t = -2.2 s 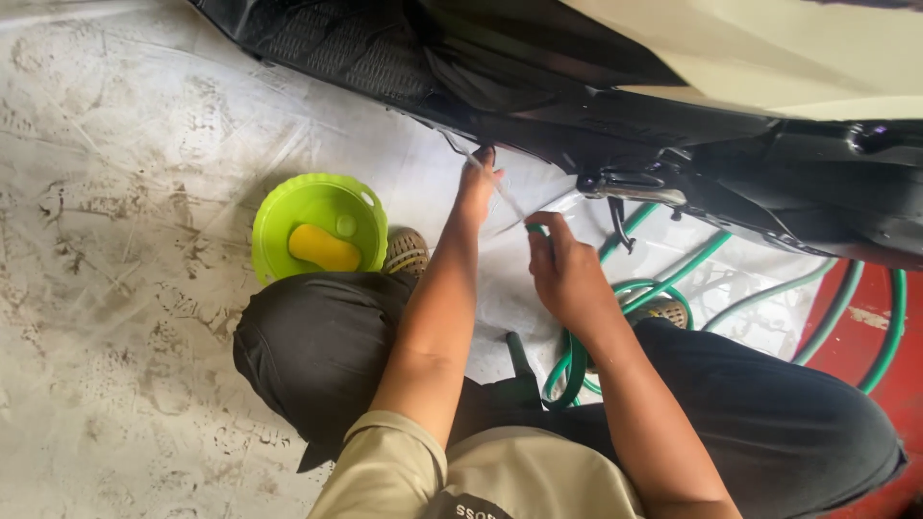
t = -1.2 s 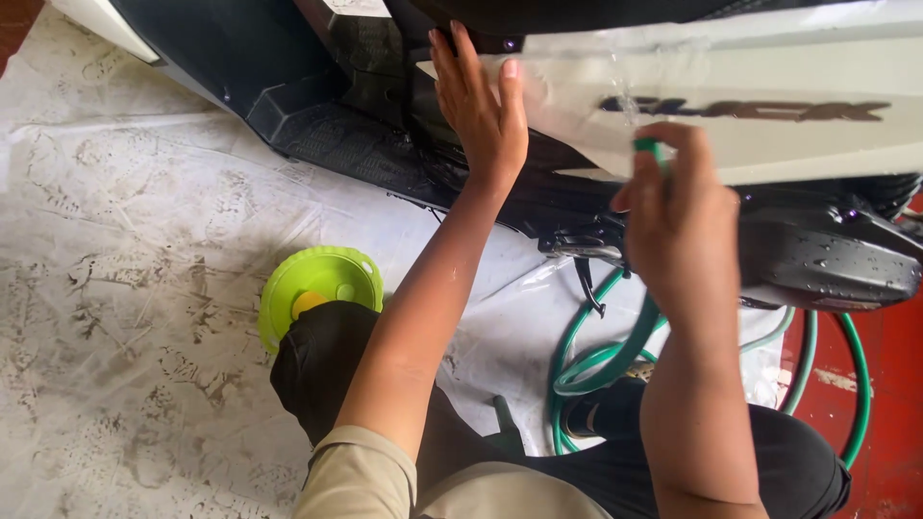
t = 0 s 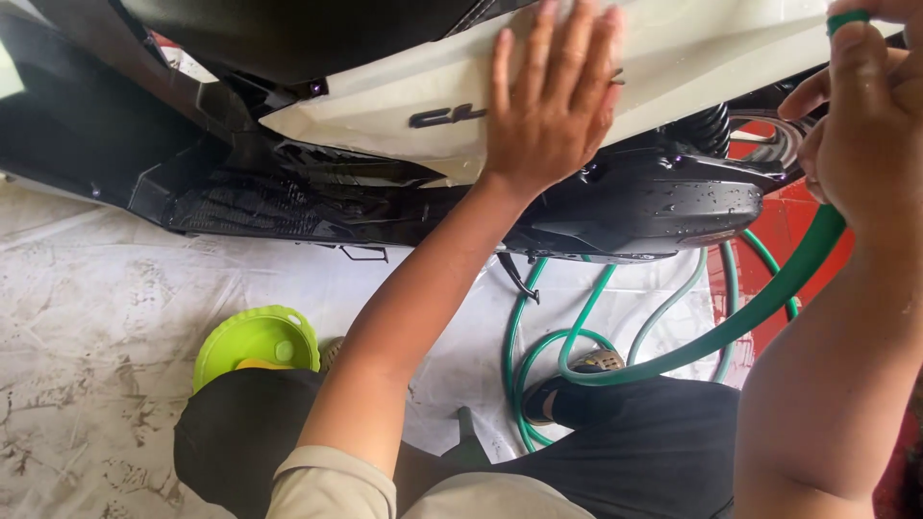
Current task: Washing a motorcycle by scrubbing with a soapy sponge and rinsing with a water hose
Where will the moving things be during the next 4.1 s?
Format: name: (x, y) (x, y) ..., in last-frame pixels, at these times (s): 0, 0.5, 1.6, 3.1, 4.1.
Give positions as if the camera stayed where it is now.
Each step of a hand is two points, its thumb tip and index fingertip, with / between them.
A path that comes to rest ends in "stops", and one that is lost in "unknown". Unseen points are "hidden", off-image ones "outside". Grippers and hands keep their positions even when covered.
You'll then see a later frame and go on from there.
green garden hose: (750, 314) (689, 338) (418, 339) (423, 378) (500, 396)
lime green plastic basin: (257, 350) (257, 350) (257, 350) (305, 312) (407, 318)
yellow sponge: (260, 365) (260, 365) (260, 365) (290, 322) (409, 334)
left hand: (621, 83)/(612, 21) (525, 189)/(572, 172) (333, 225)/(315, 208) (253, 308)/(252, 292) (420, 357)/(414, 324)
right hand: (868, 27)/outside (744, 127)/(740, 102) (369, 246)/(371, 242) (352, 310)/(356, 309) (443, 317)/(441, 317)

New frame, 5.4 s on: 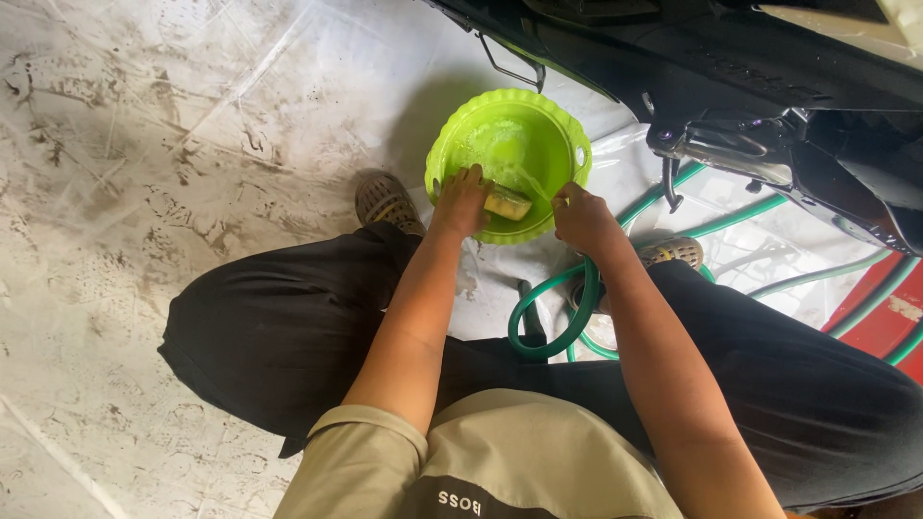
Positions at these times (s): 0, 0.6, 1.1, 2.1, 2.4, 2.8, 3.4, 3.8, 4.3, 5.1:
green garden hose: (583, 314) (583, 312) (578, 305) (583, 306) (581, 305) (578, 306) (583, 311) (588, 317) (587, 321) (575, 360)
yellow sponge: (502, 203) (501, 198) (505, 195) (507, 198) (507, 199) (507, 198) (511, 188) (498, 156) (466, 146) (474, 156)
left hand: (487, 217)/(489, 189) (483, 211)/(490, 195) (484, 211)/(487, 187) (482, 205)/(490, 187) (482, 202)/(490, 186) (477, 198)/(488, 183) (483, 203)/(491, 183) (480, 174)/(478, 161) (474, 162)/(460, 155) (481, 163)/(464, 162)
right hand: (560, 205)/(557, 202) (556, 201)/(551, 202) (565, 183)/(560, 180) (577, 200)/(575, 196) (564, 184)/(560, 182) (549, 193)/(542, 192) (564, 196)/(560, 192) (569, 210)/(567, 208) (546, 209)/(542, 207) (574, 201)/(571, 201)

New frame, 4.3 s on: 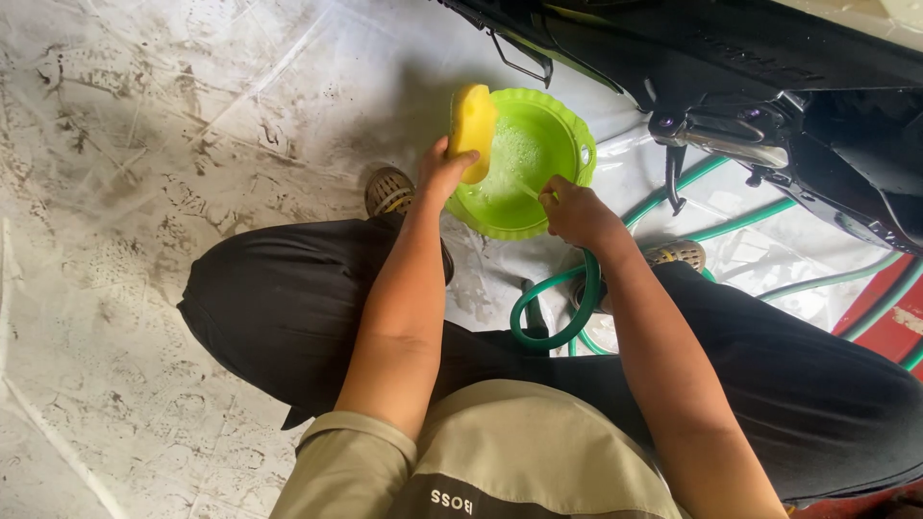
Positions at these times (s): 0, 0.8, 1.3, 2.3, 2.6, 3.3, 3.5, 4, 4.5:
green garden hose: (586, 310) (573, 347) (564, 350) stops
yellow sponge: (472, 133) (481, 143) (480, 140) (478, 141) (479, 141) (481, 141) (491, 150) (475, 137) (473, 135)
left hand: (479, 154)/(465, 149) (486, 154)/(470, 155) (486, 157)/(470, 157) (481, 160)/(468, 160) (481, 162)/(467, 160) (485, 166)/(464, 164) (494, 175)/(473, 167) (480, 160)/(460, 156) (473, 161)/(457, 156)
right hand: (548, 198)/(544, 199) (574, 191)/(572, 192) (543, 204)/(540, 207) (552, 194)/(551, 196) (561, 195)/(558, 197) (591, 203)/(587, 201) (601, 204)/(596, 203) (587, 206)/(584, 203) (574, 208)/(571, 200)

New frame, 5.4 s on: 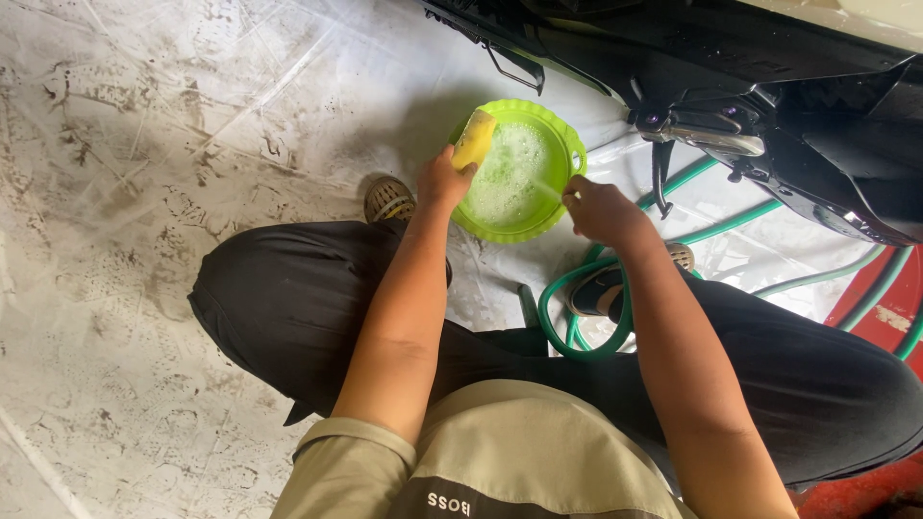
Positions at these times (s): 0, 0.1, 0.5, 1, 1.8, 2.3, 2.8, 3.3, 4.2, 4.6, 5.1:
yellow sponge: (473, 143) (474, 141) (474, 144) (493, 151) (509, 153) (504, 149) (499, 145) (494, 143) stops
left hand: (474, 168)/(457, 163) (474, 167)/(457, 161) (476, 168)/(459, 160) (491, 174)/(473, 168) (501, 180)/(485, 172) (495, 173)/(480, 166) (494, 168)/(476, 159) (486, 168)/(470, 158) stops
right hand: (568, 198)/(565, 199) (560, 206)/(556, 209) (562, 210)/(562, 213) (563, 209)/(560, 212) (575, 205)/(570, 206) (588, 209)/(582, 214) (583, 214)/(576, 213) (590, 206)/(585, 205) (585, 208)/(579, 209) (580, 214)/(571, 212) (577, 218)/(571, 221)

